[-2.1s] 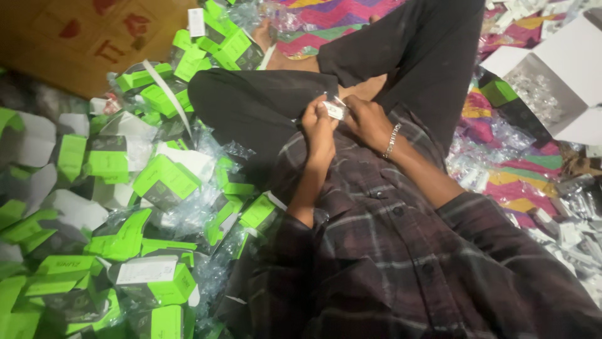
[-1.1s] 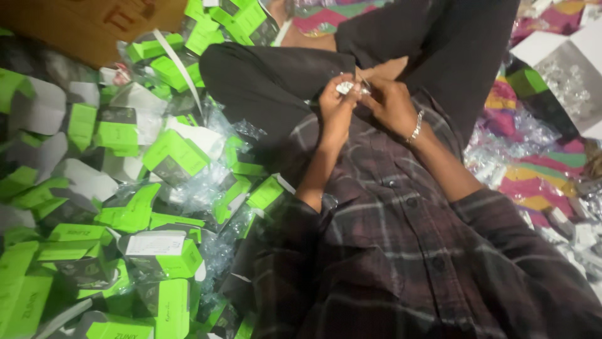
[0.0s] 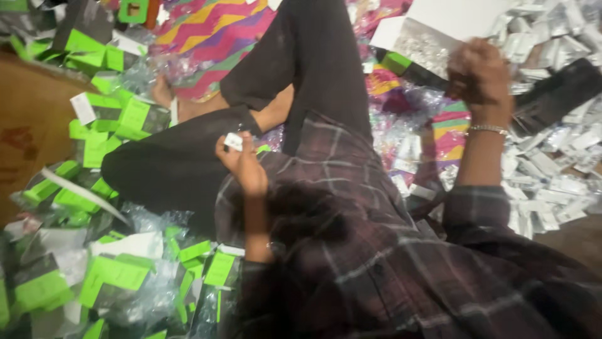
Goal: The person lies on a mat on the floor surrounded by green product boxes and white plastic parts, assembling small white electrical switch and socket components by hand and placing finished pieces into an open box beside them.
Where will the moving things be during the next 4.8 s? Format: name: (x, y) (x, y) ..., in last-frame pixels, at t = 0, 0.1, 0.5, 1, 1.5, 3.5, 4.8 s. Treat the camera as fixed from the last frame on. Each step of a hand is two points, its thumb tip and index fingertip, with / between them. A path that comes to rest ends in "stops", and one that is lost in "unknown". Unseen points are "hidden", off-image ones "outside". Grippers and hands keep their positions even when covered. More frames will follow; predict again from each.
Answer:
small white switch module: (233, 141) (234, 139) (251, 131) (242, 128) (249, 127) hidden hidden
left hand: (247, 136)/(232, 132) (249, 134)/(239, 129) (262, 131)/(247, 123) (254, 124)/(244, 121) (261, 123)/(241, 117) (93, 260)/(62, 264) (240, 115)/(246, 108)
right hand: (453, 70)/(453, 60) (444, 58)/(453, 46) (268, 139)/(269, 121) (259, 128)/(256, 120) (265, 110)/(265, 122) unknown

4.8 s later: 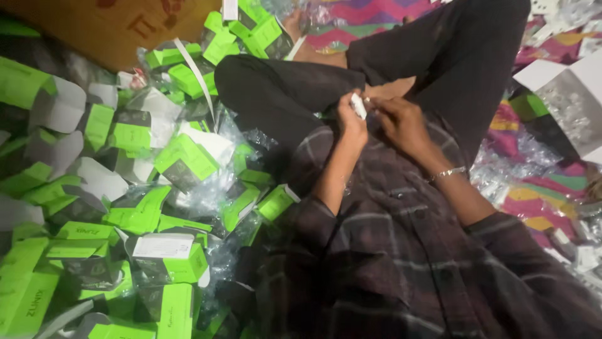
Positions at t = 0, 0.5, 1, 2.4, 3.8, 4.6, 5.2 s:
small white switch module: (358, 105) (367, 103) (365, 104) (367, 108) (367, 101) (368, 98) (370, 110)
thin metal screwdriver: hidden hidden hidden (380, 106) hidden (385, 94) (383, 104)
left hand: (347, 82)/(357, 78) (356, 83)/(368, 80) (353, 84)/(369, 85) (362, 85)/(374, 85) (360, 89)/(365, 85) (363, 83)/(367, 85) (375, 95)/(374, 92)
right hand: (380, 116)/(374, 102) (380, 112)/(375, 102) (380, 116)/(374, 106) (366, 106)/(378, 114) (378, 107)/(374, 100) (377, 102)/(381, 93) (377, 107)/(385, 108)

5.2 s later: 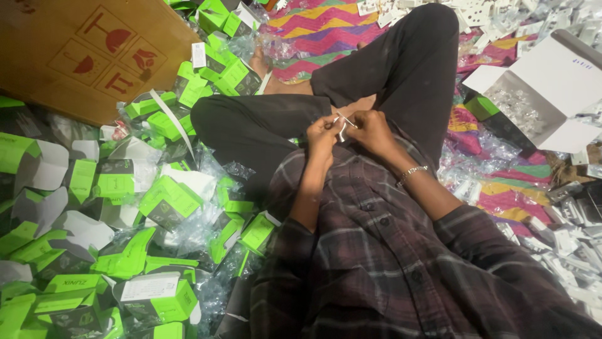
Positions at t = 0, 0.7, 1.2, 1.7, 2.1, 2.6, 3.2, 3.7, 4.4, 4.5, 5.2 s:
thin metal screwdriver: (350, 122) (348, 122) (347, 118) (347, 117) (352, 116) (348, 118) (352, 117) (339, 125) (345, 116) (346, 115) (353, 107)
left hand: (342, 115)/(342, 112) (338, 114)/(338, 113) (342, 116)/(341, 115) (342, 117)/(341, 115) (342, 114)/(341, 114) (340, 115)/(341, 118) (341, 116)/(343, 119) (326, 108)/(327, 108) (342, 116)/(339, 116) stops

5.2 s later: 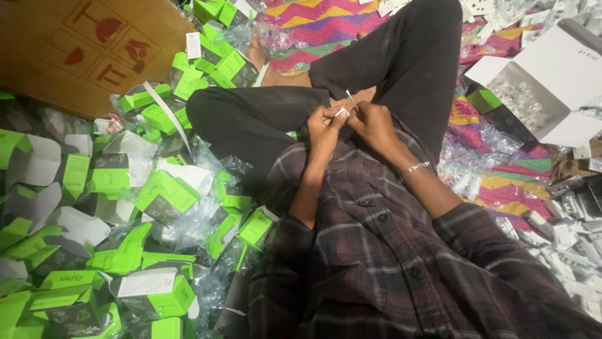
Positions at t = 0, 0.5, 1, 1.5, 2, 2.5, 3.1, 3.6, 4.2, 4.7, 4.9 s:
thin metal screwdriver: (352, 99) (353, 100) (356, 94) (362, 92) (366, 90) (369, 89) (353, 97) (357, 94) (353, 96) (348, 111) (347, 117)
left hand: (345, 109)/(340, 111) (332, 104)/(328, 105) (350, 111)/(339, 103) (359, 116)/(351, 95) (361, 118)/(355, 102) (346, 111)/(343, 103) (347, 114)/(344, 111) (352, 118)/(344, 100) (354, 111)/(350, 96) (319, 98)/(334, 91) (315, 95)/(334, 91)
right hand: (351, 116)/(360, 117) (348, 103)/(349, 103) (348, 102)/(349, 103) (351, 100)/(353, 102) (358, 97)/(360, 103) (357, 99)/(360, 103) (350, 111)/(350, 115) (356, 109)/(354, 114) (354, 110)/(352, 112) stops

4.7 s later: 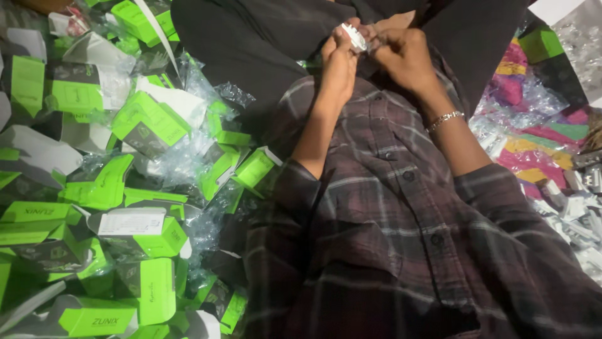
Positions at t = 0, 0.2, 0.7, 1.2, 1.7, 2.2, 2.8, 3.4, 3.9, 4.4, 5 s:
small white switch module: (354, 38) (352, 39) (363, 40) (367, 43) (369, 48) (371, 51) (369, 42) (352, 34) (422, 79) hidden hidden
thin metal screwdriver: (373, 39) (370, 46) (374, 37) (405, 20) (402, 28) hidden hidden hidden hidden hidden hidden
left hand: (342, 15)/(361, 8) (338, 10)/(362, 7) (356, 20)/(374, 18) (380, 45)/(377, 39) (381, 52)/(384, 43) (379, 52)/(378, 47) (366, 50)/(366, 36) (351, 28)/(360, 20) (362, 37)/(380, 49) (375, 65)/(368, 53) (351, 45)/(357, 44)
right hand: (382, 44)/(378, 47) (379, 44)/(380, 44) (366, 49)/(371, 36) (397, 28)/(396, 32) (388, 44)/(396, 48) (582, 83)/(560, 79) (390, 56)/(406, 29) (377, 47)/outside (424, 67)/(415, 59) (477, 127)/(505, 87) unknown

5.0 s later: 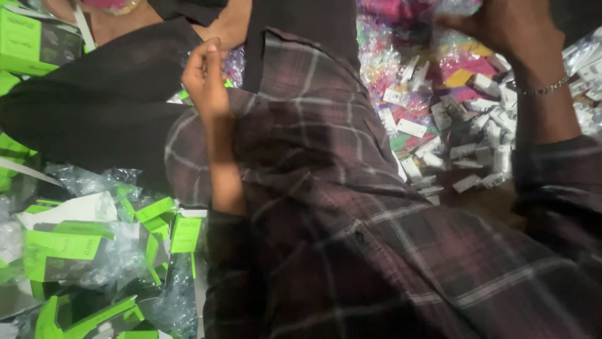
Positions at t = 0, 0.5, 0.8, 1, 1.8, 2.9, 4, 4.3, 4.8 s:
small white switch module: hidden (404, 60) (281, 32) (226, 47) (218, 49) (232, 46) (228, 42) (219, 42) (217, 46)
thin metal screwdriver: hidden hidden hidden (220, 3) (224, 46) (227, 32) (233, 5) (222, 21) (225, 24)
left hand: (211, 49)/(218, 41) (221, 47)/(225, 39) (247, 58)/(247, 19) (211, 38)/(216, 16) (194, 25)/(200, 15) (215, 26)/(225, 11) (202, 28)/(218, 11) (210, 27)/(213, 10) (214, 39)/(208, 24)

